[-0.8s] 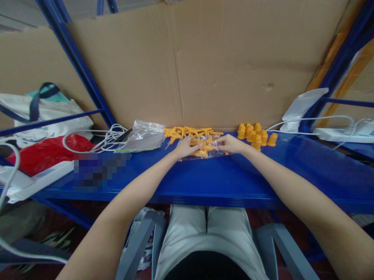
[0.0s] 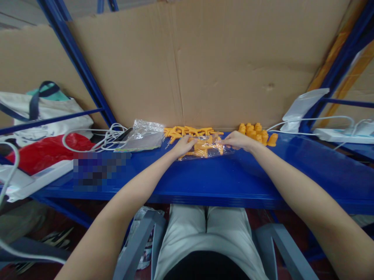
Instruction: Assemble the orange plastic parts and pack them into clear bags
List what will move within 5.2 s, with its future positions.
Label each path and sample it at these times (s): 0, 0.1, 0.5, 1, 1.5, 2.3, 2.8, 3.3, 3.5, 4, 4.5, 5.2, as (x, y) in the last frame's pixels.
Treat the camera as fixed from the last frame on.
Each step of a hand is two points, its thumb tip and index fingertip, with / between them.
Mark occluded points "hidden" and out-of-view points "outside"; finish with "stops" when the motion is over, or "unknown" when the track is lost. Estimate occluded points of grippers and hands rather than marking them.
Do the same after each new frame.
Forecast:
assembled orange plastic piece: hidden hidden hidden hidden (218, 139) (218, 139) (220, 140) (228, 141) (236, 137) (227, 141) (219, 139) (219, 144)
left hand: (196, 139)/(195, 138) (194, 137)/(194, 139) (189, 134)/(192, 138) (190, 137)/(192, 137) (199, 143)/(201, 139) (200, 145)/(203, 142) (191, 140)/(195, 137) (194, 138)/(195, 139) (193, 135)/(194, 136) (195, 132)/(196, 131) (206, 129)/(216, 124) (216, 133)/(220, 134)
right hand: (214, 141)/(227, 147) (212, 143)/(226, 148) (212, 146)/(220, 150) (211, 149)/(213, 150) (221, 139)/(221, 142) (228, 134)/(218, 130) (223, 138)/(216, 135) (234, 137)/(228, 139) (242, 135)/(236, 134) (232, 143)/(230, 144) (223, 142)/(222, 142) (213, 142)/(213, 143)

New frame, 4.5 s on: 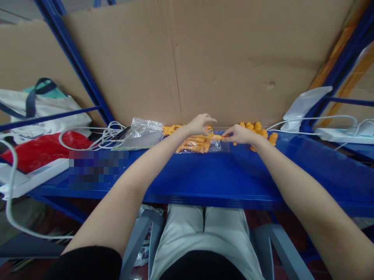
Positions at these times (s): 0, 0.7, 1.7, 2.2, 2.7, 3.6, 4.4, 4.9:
left hand: (205, 127)/(215, 123) (215, 132)/(219, 133) (195, 135)/(196, 131) (195, 135)/(197, 136) (196, 132)/(198, 134) (191, 139)/(191, 141) (194, 138)/(194, 142) (194, 141)/(193, 141)
right hand: (222, 141)/(221, 141) (212, 141)/(212, 141) (215, 142)/(216, 141) (212, 141)/(214, 140) (207, 142)/(210, 143) (214, 137)/(210, 137) (213, 140)/(214, 143) (214, 146)/(217, 148)

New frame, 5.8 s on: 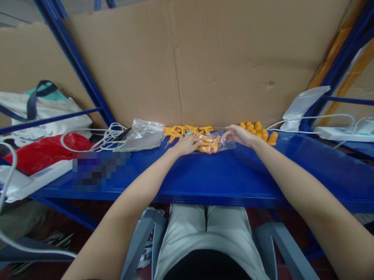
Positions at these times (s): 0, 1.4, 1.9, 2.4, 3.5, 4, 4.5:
clear bag of orange parts: (207, 143) (213, 154) (214, 150) (213, 153) (212, 156) (209, 155) (209, 155)
left hand: (200, 141)/(200, 144) (202, 139)/(203, 144) (207, 128)/(208, 136) (199, 137)/(201, 136) (196, 145)/(197, 144) (191, 144)/(195, 146) unknown
right hand: (221, 128)/(221, 141) (223, 135)/(228, 138) (229, 128)/(230, 130) (222, 132)/(220, 136) (228, 145)/(226, 144) (231, 143)/(227, 146) (224, 142)/(223, 147)

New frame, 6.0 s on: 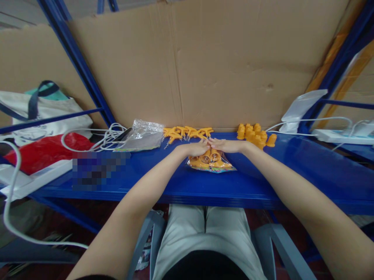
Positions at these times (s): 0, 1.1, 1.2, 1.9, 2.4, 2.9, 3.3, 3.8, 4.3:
clear bag of orange parts: (210, 159) (210, 156) (210, 156) (210, 156) (213, 159) (215, 162) (214, 162) (213, 161) (221, 127)
left hand: (209, 148)/(211, 143) (208, 140)/(205, 142) (208, 140)/(205, 142) (209, 141)/(209, 141) (213, 145)/(216, 144) (215, 146)/(217, 149) (213, 144)/(211, 149) (213, 141)/(213, 144) (198, 129)/(202, 123)
right hand: (209, 146)/(203, 144) (210, 142)/(209, 145) (211, 141)/(211, 146) (213, 142)/(214, 145) (219, 131)/(222, 139) (214, 141)/(222, 148) (210, 143)/(218, 150) (210, 144)/(213, 146) (229, 120)/(230, 118)

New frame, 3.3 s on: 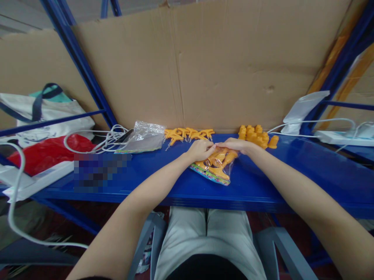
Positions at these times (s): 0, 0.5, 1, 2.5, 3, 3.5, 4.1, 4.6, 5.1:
clear bag of orange parts: (216, 163) (214, 163) (222, 128) (313, 146) (311, 145) (311, 142) (309, 142) (313, 144) (318, 145)
left hand: (215, 146)/(212, 151) (214, 142)/(214, 145) (200, 130)/(203, 124) (208, 140)/(212, 136) (208, 141)/(212, 137) (209, 143)/(213, 138) (209, 144)/(214, 142) (210, 146)/(214, 145) (197, 144)/(202, 141)
right hand: (212, 145)/(219, 151) (211, 145)/(214, 148) (231, 121)/(232, 119) (328, 142)/(356, 134) (308, 139)/(323, 142) (293, 135)/(311, 136) (296, 136)/(311, 136) unknown

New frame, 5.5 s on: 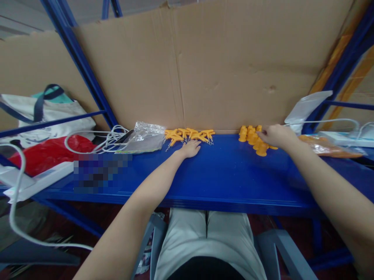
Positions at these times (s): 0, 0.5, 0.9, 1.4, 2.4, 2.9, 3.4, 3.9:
orange bell-shaped cap: (262, 149) (246, 147) (229, 143) (221, 143) stops
left hand: (199, 146)/(201, 142) (199, 146)/(201, 143) (192, 146)/(196, 139) (191, 145)/(195, 145) (192, 144)/(196, 142) (186, 142)/(190, 142) (196, 136)/(199, 135) (200, 146)/(199, 144)
right hand: (257, 133)/(263, 136) (246, 143)/(248, 141) (227, 140)/(227, 138) (218, 147)/(222, 147) stops

